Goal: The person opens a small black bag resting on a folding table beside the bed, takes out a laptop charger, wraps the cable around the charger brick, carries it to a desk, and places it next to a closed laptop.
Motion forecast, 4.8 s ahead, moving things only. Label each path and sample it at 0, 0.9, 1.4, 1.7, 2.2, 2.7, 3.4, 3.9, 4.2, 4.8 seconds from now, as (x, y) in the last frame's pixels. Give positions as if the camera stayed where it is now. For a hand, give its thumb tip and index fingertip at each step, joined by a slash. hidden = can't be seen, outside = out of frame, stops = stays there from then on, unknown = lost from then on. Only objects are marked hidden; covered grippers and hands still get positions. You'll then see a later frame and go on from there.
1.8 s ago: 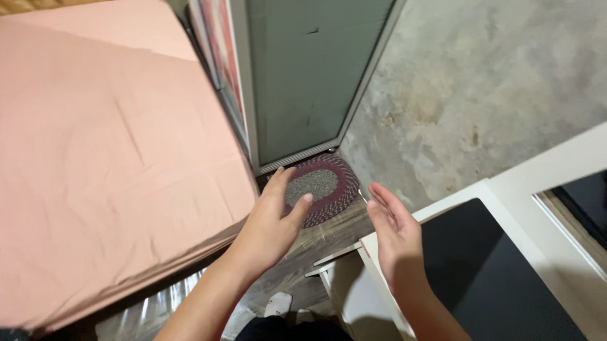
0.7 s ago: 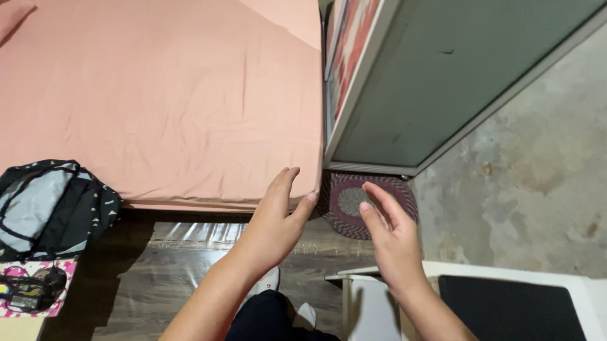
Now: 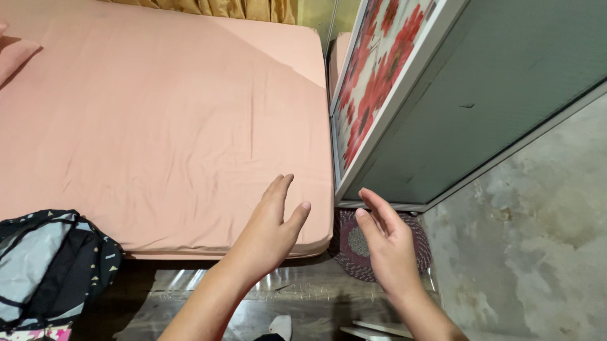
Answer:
left hand: (306, 203)/(288, 175) (256, 175)/(234, 155) (231, 178)/(201, 166) (213, 186)/(180, 178) (150, 224)/(112, 220) (77, 276)/(34, 272) (27, 293)/outside (31, 257)/outside (39, 261)/outside outside
right hand: (360, 212)/(362, 191) (311, 168)/(310, 150) (282, 153)/(277, 136) (264, 155)/(256, 139) (212, 183)/(202, 164) (140, 218)/(135, 193) (94, 220)/(93, 193) (82, 186)/(72, 166) (69, 189)/(59, 171) outside

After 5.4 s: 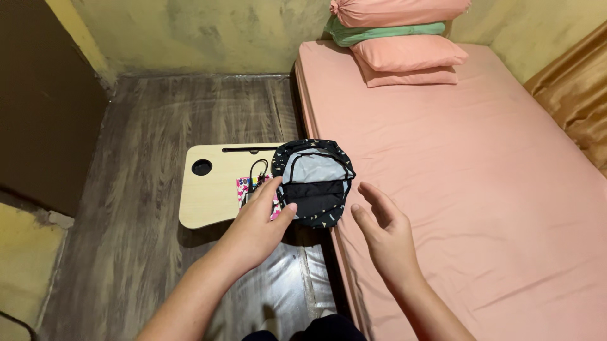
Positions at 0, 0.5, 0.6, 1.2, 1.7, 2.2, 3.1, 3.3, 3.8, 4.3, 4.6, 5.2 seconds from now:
left hand: (293, 204)/(277, 177) (341, 205)/(319, 180) (351, 208)/(328, 182) (339, 204)/(315, 181) (293, 185)/(276, 161) (287, 181)/(273, 158) (345, 178)/(323, 158) (339, 176)/(317, 157) (289, 162)/(273, 140) (259, 145)/(245, 127) (264, 142)/(249, 124) (286, 135)/(268, 120)
right hand: (355, 206)/(361, 184) (399, 197)/(398, 175) (406, 197)/(405, 174) (395, 190)/(393, 167) (345, 174)/(349, 154) (341, 175)/(348, 155) (392, 168)/(392, 147) (383, 166)/(384, 145) (335, 155)/(340, 135) (307, 145)/(314, 129) (312, 139)/(318, 125) (325, 129)/(328, 113)

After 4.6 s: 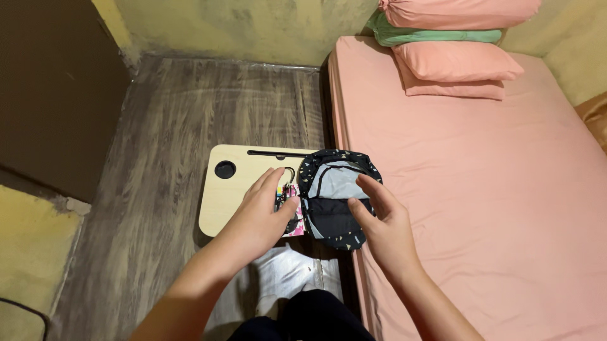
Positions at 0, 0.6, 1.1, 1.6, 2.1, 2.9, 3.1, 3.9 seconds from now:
left hand: (295, 198)/(278, 168) (321, 192)/(300, 165) (306, 186)/(286, 157) (234, 184)/(221, 150) (216, 191)/(209, 158) (244, 185)/(230, 150) (247, 180)/(235, 144) (172, 155)/(183, 124)
right hand: (351, 200)/(358, 179) (368, 187)/(371, 163) (354, 185)/(360, 161) (291, 188)/(305, 163) (269, 200)/(285, 174) (313, 189)/(325, 165) (314, 187)/(325, 162) (235, 169)/(260, 153)

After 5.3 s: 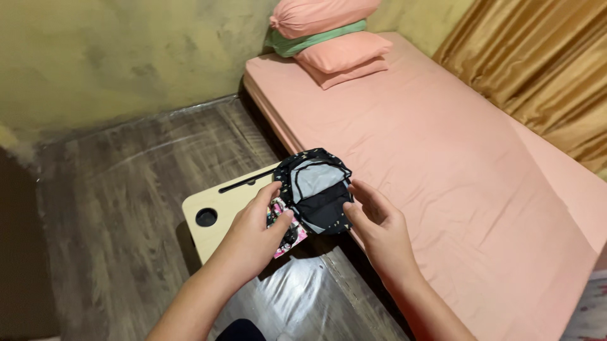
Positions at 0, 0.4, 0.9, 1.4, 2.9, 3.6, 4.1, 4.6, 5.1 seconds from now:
left hand: (291, 212)/(278, 183) (297, 203)/(291, 171) (260, 188)/(259, 163) (239, 187)/(246, 163) (263, 223)/(267, 194) (193, 188)/(207, 164) (200, 188)/(213, 166) (231, 196)/(240, 174) (252, 211)/(254, 181)
right hand: (348, 205)/(353, 183) (350, 195)/(359, 176) (307, 189)/(320, 172) (281, 197)/(300, 180) (309, 234)/(326, 212) (237, 209)/(262, 192) (239, 209)/(265, 192) (268, 218)/(291, 198) (291, 227)/(308, 208)

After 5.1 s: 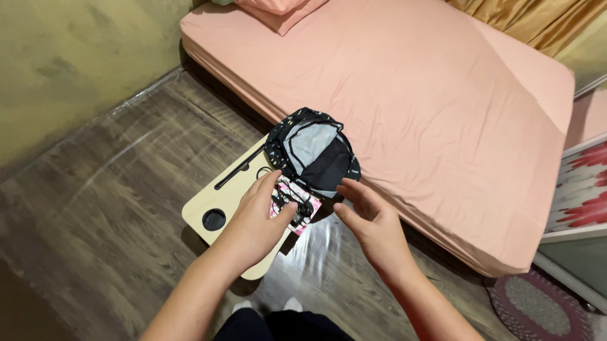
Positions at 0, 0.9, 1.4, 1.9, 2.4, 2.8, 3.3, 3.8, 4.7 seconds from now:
black laptop charger with cable: (296, 208) (296, 208) (296, 208) (296, 208) (296, 208) (296, 208) (296, 208) (296, 208) (313, 222)
left hand: (294, 203)/(279, 170) (297, 246)/(288, 226) (297, 251)/(290, 234) (299, 257)/(292, 241) (299, 258)/(292, 240) (301, 238)/(295, 224) (296, 232)/(289, 219) stops
right hand: (337, 207)/(342, 181) (306, 246)/(308, 229) (307, 250)/(309, 236) (308, 257)/(311, 241) (308, 257)/(313, 241) (307, 251)/(311, 237) (308, 235)/(312, 222) (304, 221)/(315, 199) (306, 209)/(315, 196)

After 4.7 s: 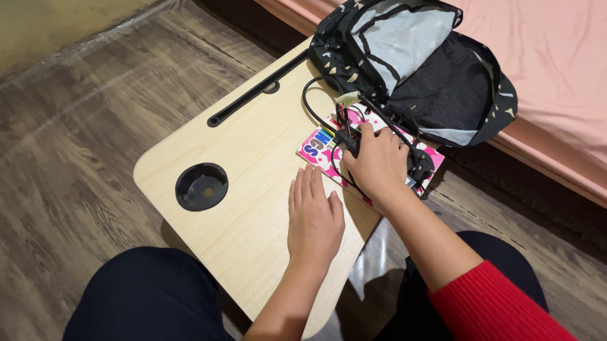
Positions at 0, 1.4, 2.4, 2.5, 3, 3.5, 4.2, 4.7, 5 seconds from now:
left hand: (333, 193)/(315, 167) (330, 183)/(310, 155) unknown
right hand: (345, 153)/(365, 128) (339, 157)/(347, 131) (313, 42)/outside unknown

